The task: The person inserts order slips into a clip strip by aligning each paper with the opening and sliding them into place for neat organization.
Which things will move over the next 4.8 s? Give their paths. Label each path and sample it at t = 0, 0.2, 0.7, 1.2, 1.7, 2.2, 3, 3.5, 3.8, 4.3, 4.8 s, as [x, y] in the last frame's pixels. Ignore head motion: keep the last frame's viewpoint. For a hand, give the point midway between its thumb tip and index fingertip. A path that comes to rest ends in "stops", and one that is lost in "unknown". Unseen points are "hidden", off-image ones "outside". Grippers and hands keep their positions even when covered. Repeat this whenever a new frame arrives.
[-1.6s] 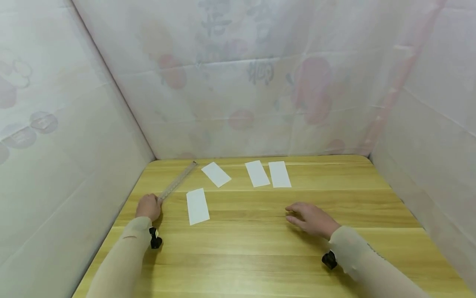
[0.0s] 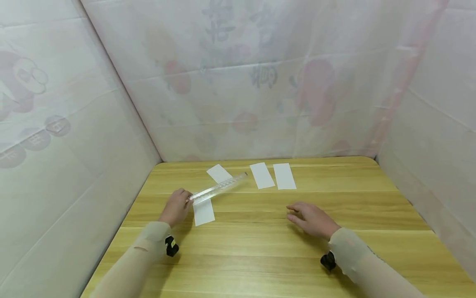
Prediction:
clear clip strip: [216, 189] [227, 190] [243, 193] [261, 197] [270, 199] stops
left hand: [199, 200] [208, 201] [225, 201] [242, 202] [251, 204] [253, 202] [241, 198] stops
right hand: [295, 213] [295, 209] [298, 198] [304, 188] [312, 192] [312, 195] [316, 198] stops

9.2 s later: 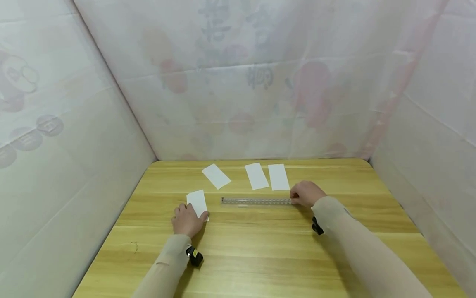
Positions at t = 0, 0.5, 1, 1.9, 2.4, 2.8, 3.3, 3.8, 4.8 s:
white paper order slip: [198, 206] [199, 206] [200, 207] [209, 210] [215, 214] [220, 216] [223, 220] [225, 219] [227, 218]
left hand: [205, 212] [208, 215] [208, 211] [207, 212] [215, 215] [216, 215] [217, 217] [221, 216] [224, 213]

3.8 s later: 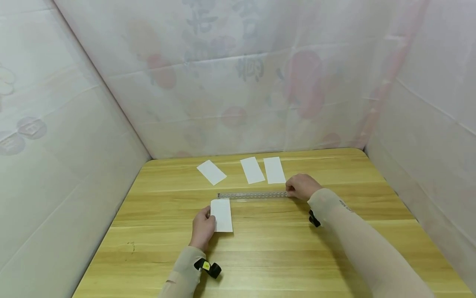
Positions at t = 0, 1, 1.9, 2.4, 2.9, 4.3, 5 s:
right hand: [296, 197] [295, 197] [307, 189] [305, 192] [304, 193] [297, 194] [295, 193]

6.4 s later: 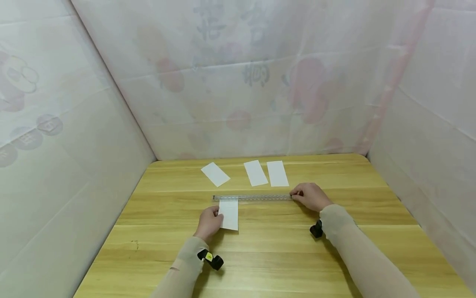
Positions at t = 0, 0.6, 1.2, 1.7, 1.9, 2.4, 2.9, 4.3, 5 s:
white paper order slip: [228, 214] [230, 212] [229, 212] [230, 212] [231, 212] [234, 211] [237, 212] [248, 211] [253, 212]
left hand: [229, 215] [227, 212] [227, 211] [228, 211] [229, 211] [232, 210] [236, 210] [244, 215] [251, 209]

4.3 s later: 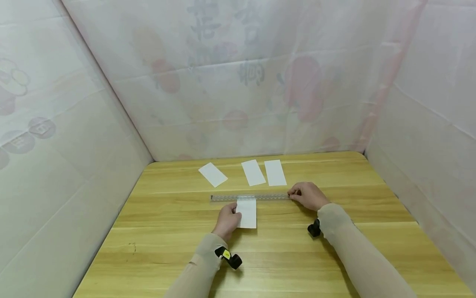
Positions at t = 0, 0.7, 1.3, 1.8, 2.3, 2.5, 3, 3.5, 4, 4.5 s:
white paper order slip: [246, 212] [251, 212] [255, 212] [259, 212] [261, 212] [262, 212] [265, 212] [266, 213] stops
left hand: [242, 215] [249, 209] [255, 213] [258, 209] [259, 209] [262, 209] [264, 209] [264, 212] [266, 215] [265, 216]

